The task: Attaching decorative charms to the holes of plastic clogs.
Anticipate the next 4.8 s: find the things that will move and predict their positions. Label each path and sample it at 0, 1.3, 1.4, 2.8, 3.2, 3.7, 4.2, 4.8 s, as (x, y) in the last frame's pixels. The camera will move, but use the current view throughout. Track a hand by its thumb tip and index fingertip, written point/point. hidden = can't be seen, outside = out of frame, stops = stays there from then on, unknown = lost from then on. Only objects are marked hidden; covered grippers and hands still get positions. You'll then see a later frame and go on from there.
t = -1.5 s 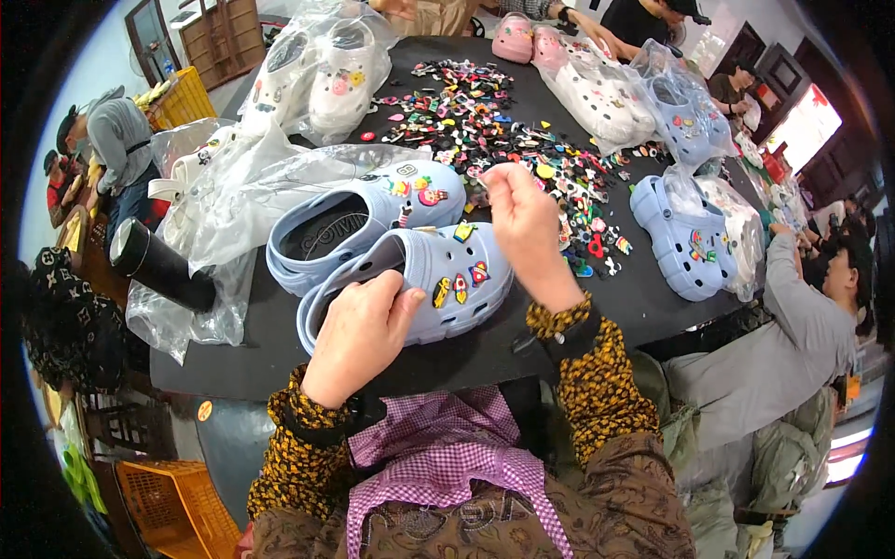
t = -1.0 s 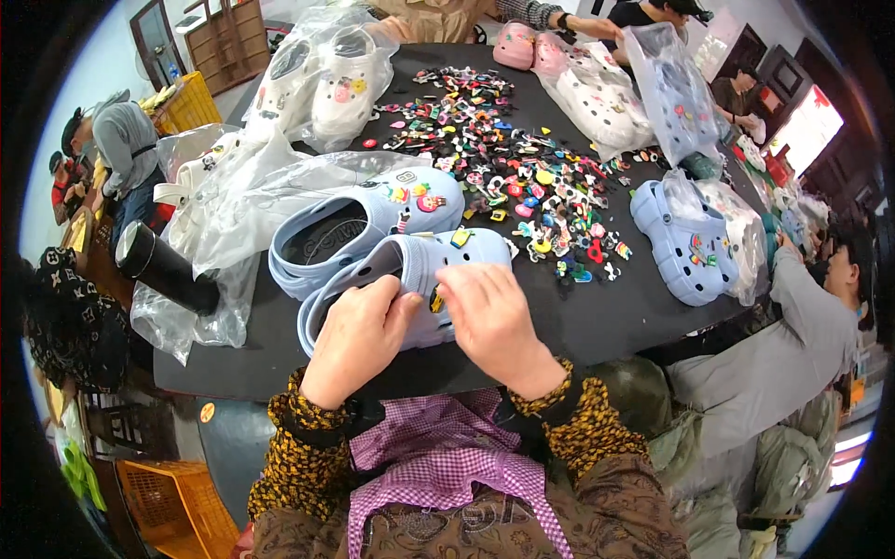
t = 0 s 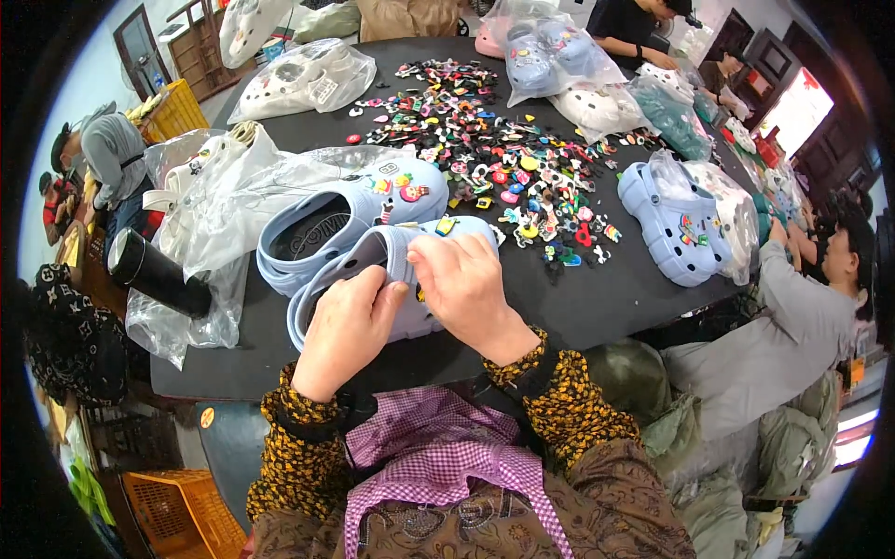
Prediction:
light blue clog with yellow and rocket charms: (399, 282) (397, 284) (397, 283) (397, 285) (397, 316) stops
left hand: (400, 291)/(380, 298) (403, 291)/(379, 299) (403, 292)/(379, 299) (404, 297)/(380, 307) (376, 295)/(356, 280) (385, 290)/(359, 226) (377, 286)/(358, 225) (375, 285)/(355, 223)
right hand: (413, 256)/(420, 250) (419, 204)/(423, 201) (419, 203)/(423, 200) (430, 213)/(428, 203) (403, 172)/(391, 163) (394, 203)/(371, 181) (410, 208)/(403, 198) (424, 207)/(406, 191)

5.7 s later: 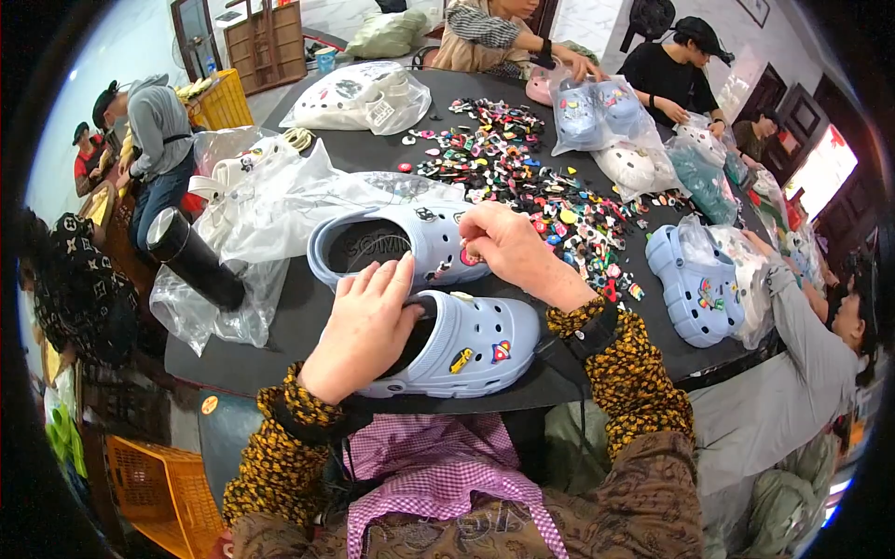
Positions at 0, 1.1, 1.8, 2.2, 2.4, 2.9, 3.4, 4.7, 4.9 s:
pink cartoon charm: (468, 256) (473, 265) (473, 265) (473, 265) (469, 248) (466, 253) hidden (455, 222) (451, 225)
left hand: (415, 310)/(406, 258) (426, 266)/(403, 280) (419, 251)/(398, 268) (420, 251)/(400, 269) (420, 260)/(402, 266) (414, 265)/(399, 267) (412, 260)/(396, 266) (428, 275)/(403, 285) (431, 276)/(405, 286)
right hand: (471, 246)/(469, 234) (488, 229)/(472, 214) (470, 265)/(456, 260) (484, 252)/(473, 233) (472, 261)/(459, 238) (465, 260)/(462, 245) (464, 260)/(465, 250) (465, 220)/(465, 209) (465, 228)/(467, 221)

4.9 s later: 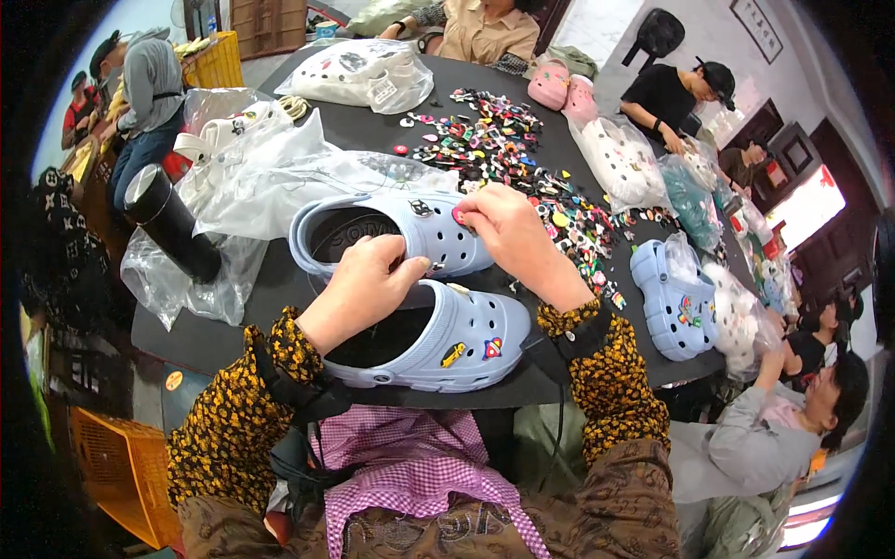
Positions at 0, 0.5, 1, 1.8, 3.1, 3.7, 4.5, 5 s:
pink cartoon charm: (461, 215) (448, 209) (436, 211) (446, 211) (441, 215) (438, 215) (429, 223) (435, 218)
right hand: (463, 219)/(465, 212) (475, 213)/(468, 203) (462, 230)/(460, 216) (476, 220)/(472, 211) (470, 227)/(463, 220) (474, 225)/(461, 218) (461, 250)/(455, 244) (450, 254)/(442, 243)

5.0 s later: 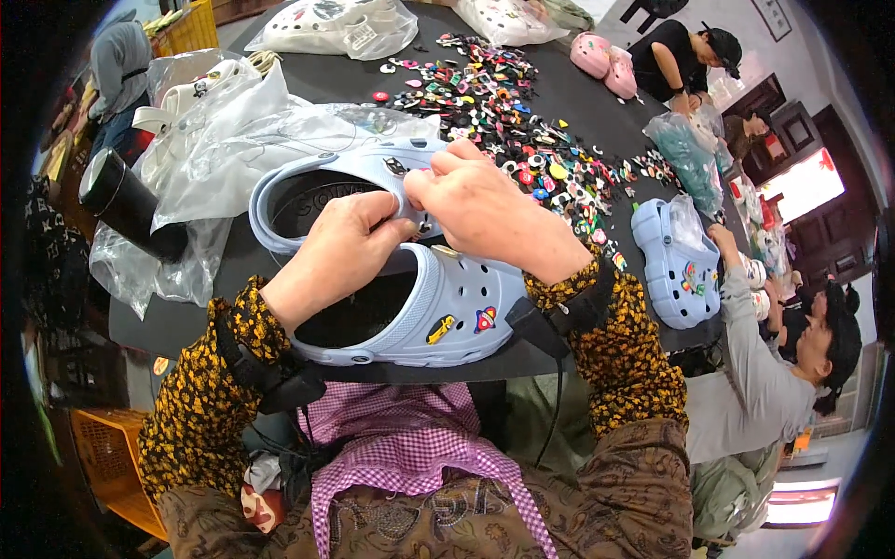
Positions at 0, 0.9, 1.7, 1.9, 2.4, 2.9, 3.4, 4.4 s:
light blue clog with striped cartoon charm: (357, 198) (363, 194) (370, 195) (369, 196) (370, 195) (366, 197) (359, 202) (369, 183)
pink cartoon charm: (428, 169) (433, 158) (441, 160) (439, 161) (440, 164) (435, 173) (429, 181) (436, 146)
left hand: (409, 228)/(386, 232) (404, 219)/(379, 227) (406, 225)/(378, 231) (407, 224)/(378, 230) (407, 225)/(379, 231) (405, 229)/(377, 234) (404, 237)/(373, 240) (348, 252)/(346, 201)
right hand: (435, 209)/(426, 196) (448, 175)/(444, 158) (453, 169)/(448, 159) (452, 167)/(447, 161) (457, 169)/(450, 166) (471, 187)/(451, 179) (463, 202)/(447, 199) (564, 211)/(558, 205)

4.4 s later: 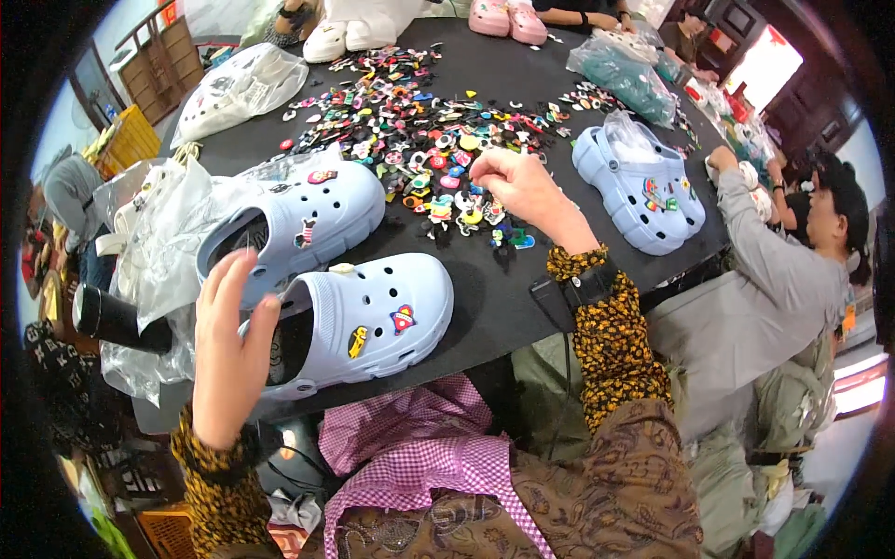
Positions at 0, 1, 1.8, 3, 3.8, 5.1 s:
green and yellow charm: hidden (445, 198) (401, 269) (395, 259) (391, 263) (384, 274)
left hand: (267, 302)/(250, 260) (333, 327)/(325, 332) (337, 325)/(331, 329) (344, 326)/(335, 324) (346, 326)/(336, 323) (330, 333)/(331, 333)
right hand: (485, 179)/(478, 175) (454, 195)/(439, 187) (404, 263)/(383, 254) (412, 255)/(403, 251) (411, 266)/(399, 257) (417, 300)/(396, 281)

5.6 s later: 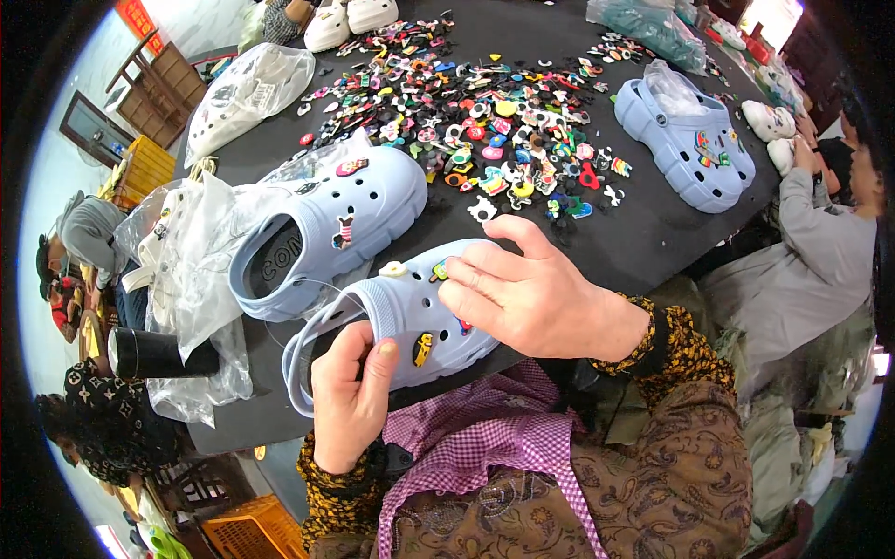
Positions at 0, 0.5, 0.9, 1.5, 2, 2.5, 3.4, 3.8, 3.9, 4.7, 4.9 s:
light blue clog with yellow and rocket charms: (397, 324) (398, 323) (397, 324) (395, 334) (395, 334) (391, 338) (494, 259) stops
light blue clog with striped cartoon charm: (329, 228) (329, 228) (329, 228) (329, 228) (323, 235) (321, 237) (439, 153) (432, 166) (432, 166) (432, 166) hidden
translucent plastic bag with shoe drawing: (235, 226) (235, 226) (235, 226) (235, 226) (235, 226) (235, 226) (297, 238) (227, 203) (186, 193) (265, 167) (312, 139)
left hand: (389, 338)/(387, 335) (393, 341)/(390, 337) (401, 341)/(391, 332) (264, 363)/(237, 337) (254, 334)/(228, 300) (344, 384)/(330, 347) (257, 266)/(271, 277) (199, 246)/(203, 222) (170, 252)/(171, 227) (171, 303)/(151, 274) (180, 280)/(174, 262)
right hand: (475, 315)/(458, 289) (464, 321)/(458, 305) (465, 318)/(462, 300) (497, 270)/(471, 251) (349, 280)/(319, 254) (356, 291)/(298, 260) (502, 180)/(452, 151) (489, 189)/(459, 152) (482, 181)/(457, 143) (412, 208)/(383, 183) (512, 106)/(488, 84)

